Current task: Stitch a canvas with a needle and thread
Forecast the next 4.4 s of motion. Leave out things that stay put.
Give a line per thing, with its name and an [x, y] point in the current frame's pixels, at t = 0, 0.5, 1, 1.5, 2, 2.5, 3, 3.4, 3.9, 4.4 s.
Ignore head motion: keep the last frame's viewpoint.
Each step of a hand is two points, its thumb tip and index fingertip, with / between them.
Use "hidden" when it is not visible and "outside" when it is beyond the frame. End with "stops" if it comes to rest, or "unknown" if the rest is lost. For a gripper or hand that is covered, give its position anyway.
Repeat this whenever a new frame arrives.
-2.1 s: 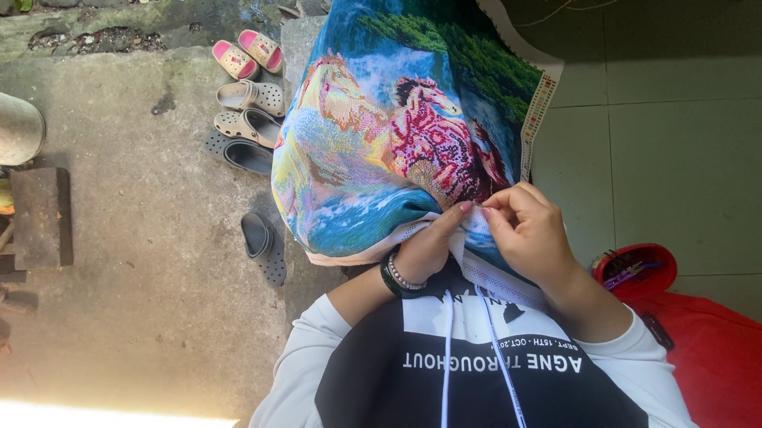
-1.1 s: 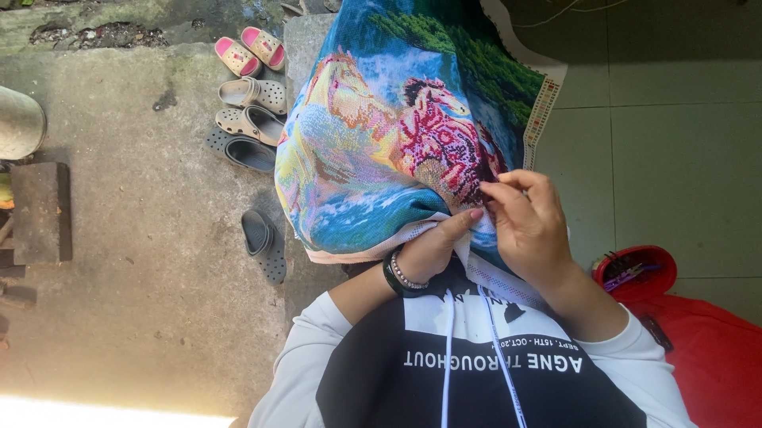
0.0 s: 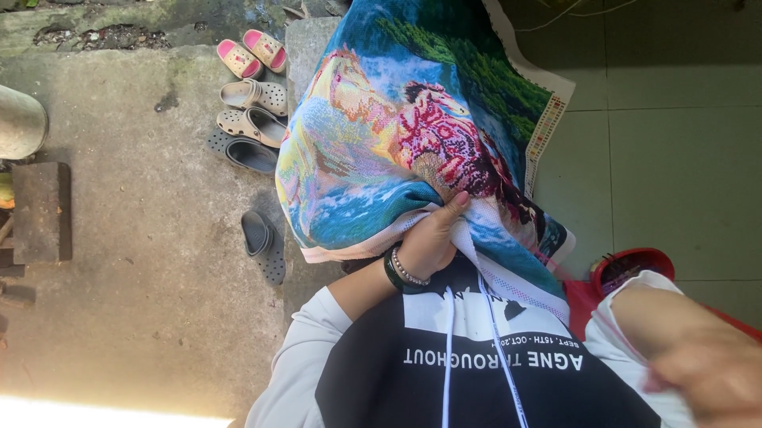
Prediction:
needle with red thread: [484, 196] [486, 202] [481, 202] [479, 201] [474, 202] [473, 201] [469, 197] [470, 196] [483, 184] hidden
left hand: [462, 193]/[457, 167] [473, 191]/[476, 172] [473, 193]/[477, 175] [478, 193]/[481, 179] [467, 206]/[465, 187] [459, 204]/[460, 182] [481, 231]/[481, 191] [479, 226]/[474, 181] [470, 194]/[460, 174] [467, 188]/[454, 179]
right hand: outside/[682, 412] [502, 202]/[496, 200] [499, 204]/[490, 204] [498, 194]/[487, 200] [482, 188]/[469, 199] [477, 186]/[469, 195] [480, 194]/[467, 194] [489, 204]/[470, 200] [509, 210]/[501, 204] unknown

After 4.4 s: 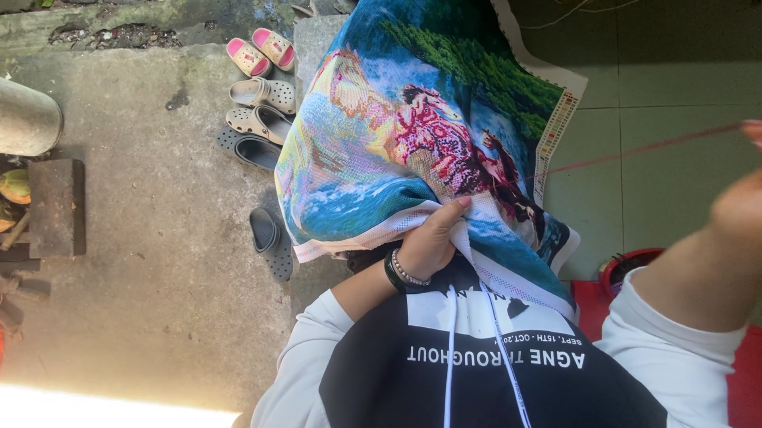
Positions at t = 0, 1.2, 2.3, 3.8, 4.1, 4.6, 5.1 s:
needle with red thread: hidden [482, 203] [478, 201] [469, 205] [578, 92] [518, 176] [481, 199]
left hand: [475, 186]/[461, 177] [469, 188]/[469, 188] [475, 187]/[477, 193] [470, 201]/[480, 193] [459, 217]/[473, 194] [466, 194]/[479, 191] [464, 190]/[474, 191]

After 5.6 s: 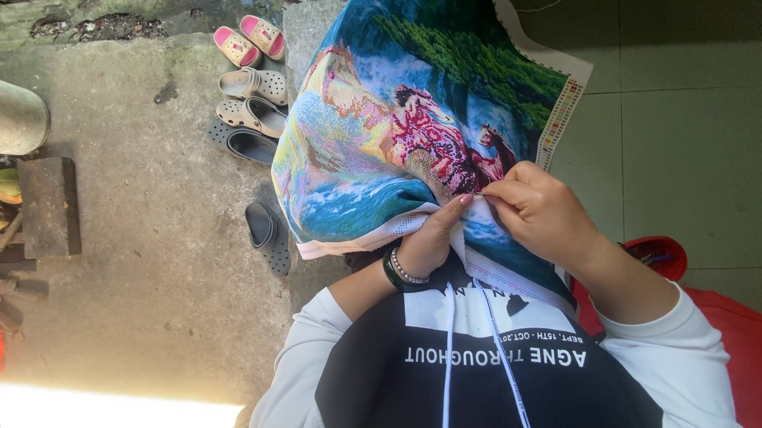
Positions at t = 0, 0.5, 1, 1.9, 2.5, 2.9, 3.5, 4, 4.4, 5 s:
needle with red thread: [479, 195] [475, 199] [477, 203] [476, 201] [492, 159] [612, 117] [487, 201] [483, 199] stops
left hand: [462, 178]/[468, 183] [464, 172]/[465, 184] [473, 176]/[476, 185] [477, 182]/[479, 188] [467, 180]/[467, 177] [460, 192]/[461, 174] [474, 180]/[479, 190] [468, 177]/[474, 191] [469, 184]/[478, 200] [467, 176]/[474, 181]
right hand: [494, 192]/[484, 194] [481, 202]/[482, 201] [482, 201]/[482, 204] [484, 200]/[486, 200] [541, 138]/[537, 143] [738, 133]/[701, 136] [508, 205]/[498, 198] [492, 203]/[486, 201] [495, 203]/[488, 203] [484, 195]/[479, 202]

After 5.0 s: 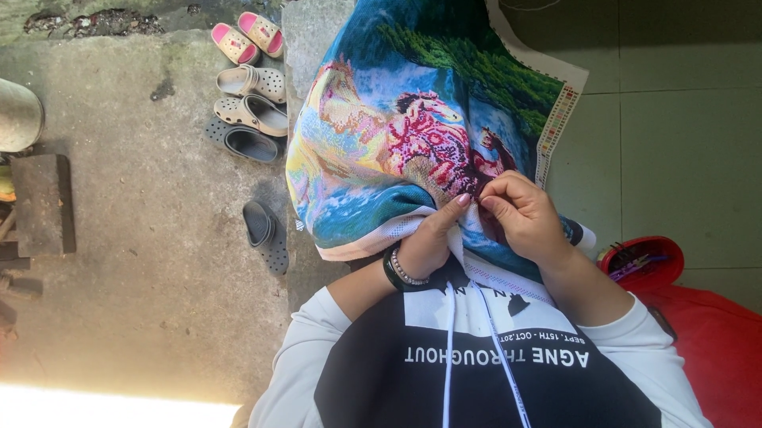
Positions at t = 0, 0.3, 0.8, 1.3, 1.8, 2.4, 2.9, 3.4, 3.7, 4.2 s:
needle with red thread: [477, 199] [476, 199] [479, 199] [480, 160] [668, 56] [488, 203] stops
left hand: [468, 174]/[475, 179] [471, 179]/[472, 181] [465, 184]/[477, 187] [469, 195]/[474, 180] [473, 204]/[469, 177] [473, 202]/[475, 179] [477, 199]/[478, 186] [478, 200]/[481, 196] [481, 199]/[484, 200] [479, 195]/[482, 202]
right hand: [484, 193]/[480, 200] [482, 195]/[477, 201] [485, 195]/[488, 195] [495, 165]/[497, 173] outside/[716, 47] [502, 206]/[493, 202] [500, 206]/[489, 204] [502, 207]/[491, 206] [500, 207]/[491, 206] [491, 203]/[485, 204]

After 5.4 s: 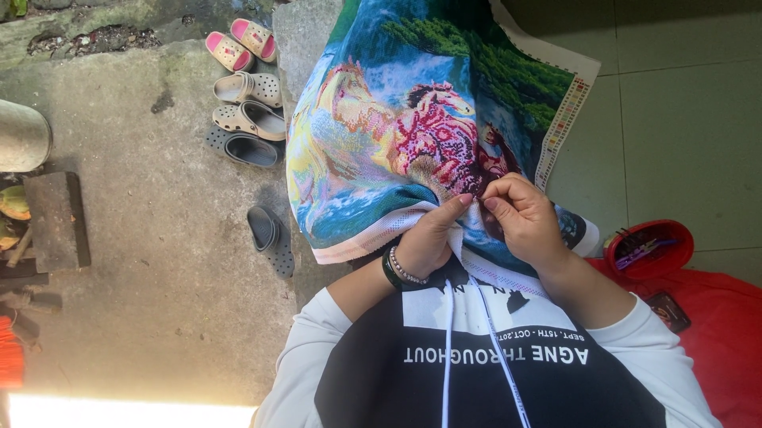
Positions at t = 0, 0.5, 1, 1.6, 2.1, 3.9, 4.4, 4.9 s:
left hand: [474, 186]/[479, 194] [465, 182]/[481, 186] [460, 194]/[476, 178] [460, 193]/[461, 173] [470, 184]/[475, 180] [468, 216]/[478, 189] [465, 198]/[473, 181] [465, 191]/[472, 184]
right hand: [489, 193]/[483, 199] [471, 193]/[466, 191] unknown

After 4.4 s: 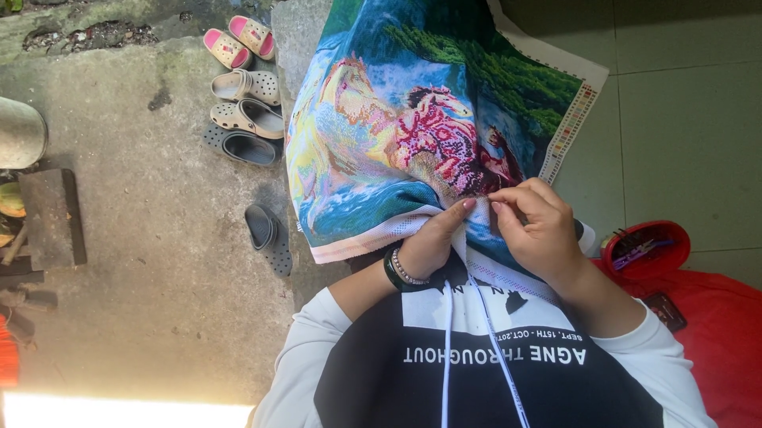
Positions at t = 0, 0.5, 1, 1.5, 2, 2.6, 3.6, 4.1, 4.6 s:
left hand: [466, 196]/[474, 178] [466, 189]/[473, 181] [468, 182]/[474, 183] [472, 181]/[473, 178] [468, 180]/[475, 183] [467, 203]/[471, 197] [466, 184]/[467, 173] [463, 184]/[464, 173] [457, 182]/[465, 178]
right hand: [500, 200]/[490, 195] [497, 200]/[488, 198] [494, 195]/[485, 200] [489, 193]/[484, 199] [490, 191]/[487, 197] [491, 211]/[485, 213] [497, 203]/[491, 197] [495, 204]/[487, 201] [490, 197]/[485, 198]

